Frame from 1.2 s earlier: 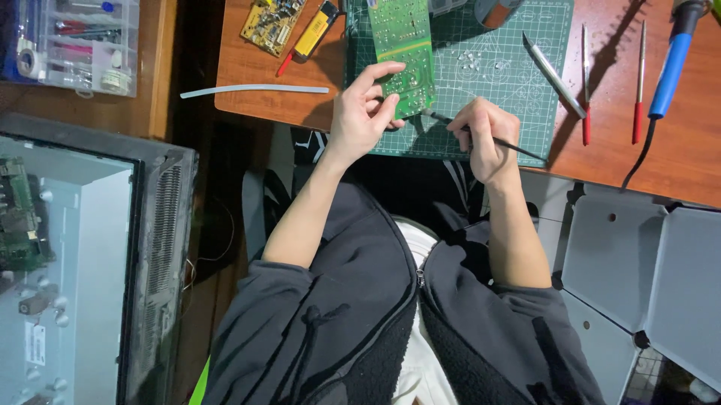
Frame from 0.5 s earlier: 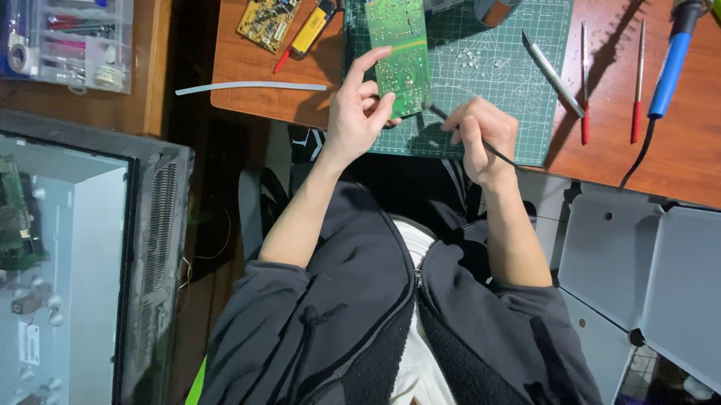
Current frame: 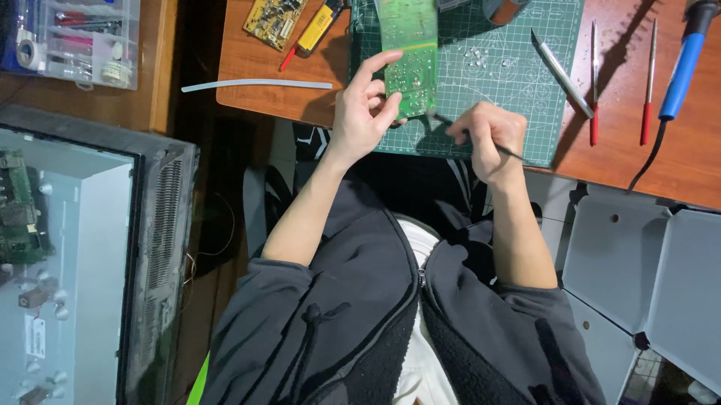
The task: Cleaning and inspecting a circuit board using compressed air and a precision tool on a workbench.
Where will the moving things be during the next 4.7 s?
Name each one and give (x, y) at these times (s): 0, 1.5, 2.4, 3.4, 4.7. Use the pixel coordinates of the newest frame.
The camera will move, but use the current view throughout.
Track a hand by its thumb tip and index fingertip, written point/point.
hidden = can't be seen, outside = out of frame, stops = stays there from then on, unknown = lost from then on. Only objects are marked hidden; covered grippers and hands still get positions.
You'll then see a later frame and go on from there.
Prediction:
green circuit board: (410, 49) (413, 46) (422, 44) stops
thin black brush: (478, 137) (480, 119) (480, 119) (484, 125) (485, 115)
right hand: (475, 109)/(448, 133) (469, 106)/(446, 107) (471, 105)/(448, 103) (474, 110)/(450, 119) (474, 97)/(454, 113)

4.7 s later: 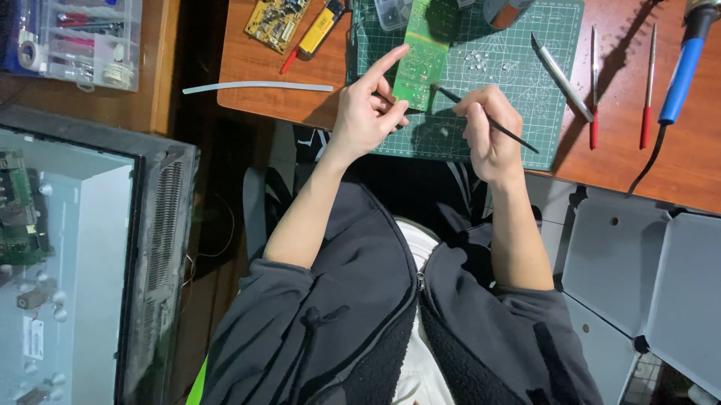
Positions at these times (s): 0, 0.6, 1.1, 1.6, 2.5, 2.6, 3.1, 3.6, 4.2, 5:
green circuit board: (426, 45) (425, 47) (424, 46) (425, 46) (433, 50) (433, 50) (434, 50) (434, 49) (425, 39) (404, 74)
thin black brush: (486, 118) (493, 112) (486, 118) (490, 122) (485, 128) (490, 126) (491, 121) (486, 132) (475, 90) (471, 80)
left hand: (406, 101)/(403, 48) (407, 101)/(399, 45) (406, 101)/(399, 45) (406, 101)/(400, 46) (403, 98)/(405, 53) (402, 98)/(404, 52) (402, 97)/(404, 52) (401, 98)/(405, 54) (390, 87)/(374, 39) (399, 96)/(392, 80)
right hand: (475, 100)/(455, 117) (484, 95)/(461, 104) (474, 103)/(455, 115) (468, 107)/(452, 123) (466, 114)/(452, 130) (473, 111)/(457, 124) (475, 111)/(459, 122) (469, 117)/(452, 129) (446, 87)/(451, 84) (444, 78)/(446, 80)

